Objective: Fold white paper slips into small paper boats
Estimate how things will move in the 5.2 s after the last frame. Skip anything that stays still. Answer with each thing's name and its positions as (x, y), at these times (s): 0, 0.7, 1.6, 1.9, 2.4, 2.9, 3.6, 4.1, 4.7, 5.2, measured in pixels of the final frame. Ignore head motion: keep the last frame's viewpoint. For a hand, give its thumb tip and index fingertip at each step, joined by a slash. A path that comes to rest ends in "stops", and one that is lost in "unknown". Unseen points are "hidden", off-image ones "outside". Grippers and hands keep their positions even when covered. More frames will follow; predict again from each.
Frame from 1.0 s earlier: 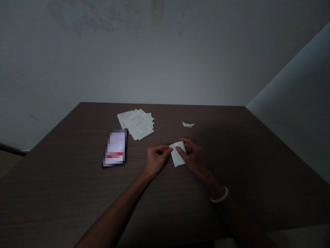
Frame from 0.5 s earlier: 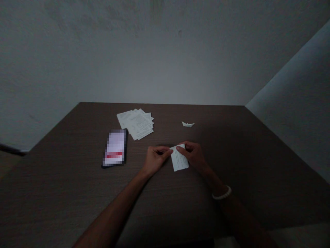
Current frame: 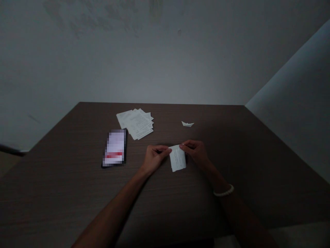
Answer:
folded white paper slip: (177, 158) (176, 157) (177, 154) (177, 154) (175, 152) (173, 151) (176, 148) (174, 146) (174, 145) (176, 142)

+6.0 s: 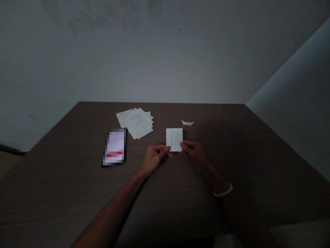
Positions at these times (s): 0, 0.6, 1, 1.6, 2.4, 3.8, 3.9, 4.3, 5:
folded white paper slip: (174, 140) (175, 141) (172, 151) (177, 154) (178, 154) (178, 151) stops
left hand: (171, 147)/(172, 156) (172, 147)/(172, 158) (165, 143)/(165, 145) (171, 155)/(170, 151) (172, 156)/(173, 146) (171, 158)/(171, 157) stops
right hand: (180, 143)/(181, 152) (179, 144)/(178, 149) (176, 151)/(176, 154) (180, 149)/(180, 149) (180, 148)/(177, 147) (180, 144)/(178, 144) (177, 143)/(177, 144) (173, 144)/(177, 143) (174, 144)/(178, 142)

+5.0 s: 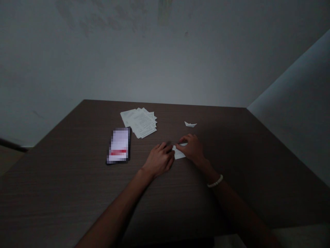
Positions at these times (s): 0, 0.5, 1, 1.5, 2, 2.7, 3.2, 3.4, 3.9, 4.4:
folded white paper slip: (181, 152) (182, 151) (182, 151) (179, 153) (172, 154) stops
left hand: (174, 157)/(173, 157) (174, 158)/(173, 156) (174, 158)/(173, 156) (172, 154)/(172, 153) (174, 156)/(171, 146) (170, 153)/(171, 146) (170, 153)/(171, 145) (170, 154)/(171, 145) (172, 154)/(171, 145) (167, 147)/(163, 142)
right hand: (177, 144)/(180, 143) (184, 143)/(186, 143) (188, 142)/(188, 142) (184, 150)/(183, 148) (178, 156)/(176, 154) (178, 156)/(173, 143) (179, 157)/(175, 148) (182, 159)/(178, 154) (182, 164)/(179, 162) (180, 163)/(176, 162)

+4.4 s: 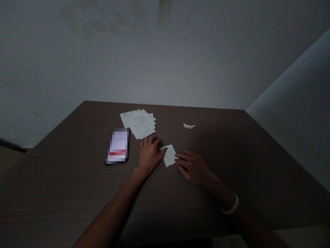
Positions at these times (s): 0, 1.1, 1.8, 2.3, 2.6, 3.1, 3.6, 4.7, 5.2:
left hand: (165, 148)/(162, 143) (165, 148)/(162, 144) (164, 147)/(162, 143) (165, 147)/(163, 143) (167, 148)/(162, 144) (169, 152)/(165, 145) (169, 154)/(167, 152) (166, 149)/(167, 151) (165, 147)/(166, 149)
right hand: (179, 165)/(174, 163) (176, 163)/(174, 158) (182, 170)/(181, 169) (185, 159)/(184, 159) (177, 152)/(175, 149) (173, 153)/(175, 148) (174, 153)/(175, 151) (173, 148)/(173, 149) (175, 149)/(175, 149)

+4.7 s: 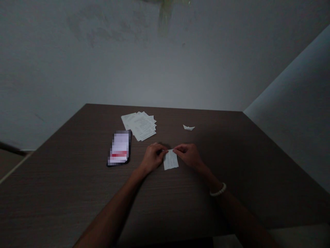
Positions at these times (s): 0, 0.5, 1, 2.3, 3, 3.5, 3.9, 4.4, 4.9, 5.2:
folded white paper slip: (171, 159) (170, 157) (171, 152) (170, 151) (172, 151) (171, 153) (170, 156) (174, 153) (175, 152) (174, 148)
left hand: (167, 151)/(167, 152) (166, 149)/(167, 150) (165, 146)/(166, 147) (165, 147)/(165, 147) (165, 148)/(166, 147) (164, 149)/(168, 150) (165, 149)/(169, 150) (170, 158)/(174, 147) (171, 156)/(174, 153) (171, 149)/(171, 149)

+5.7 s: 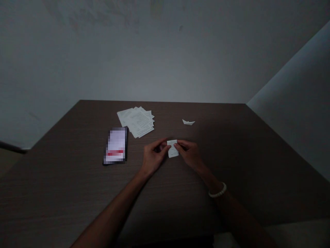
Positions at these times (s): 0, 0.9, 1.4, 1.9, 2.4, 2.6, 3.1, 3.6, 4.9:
left hand: (170, 146)/(168, 138) (171, 147)/(169, 144) (172, 147)/(170, 145) (171, 147)/(170, 145) (171, 147)/(170, 145) (171, 147)/(170, 145) (171, 147)/(170, 146) (171, 147)/(171, 148) (170, 149)/(171, 152)

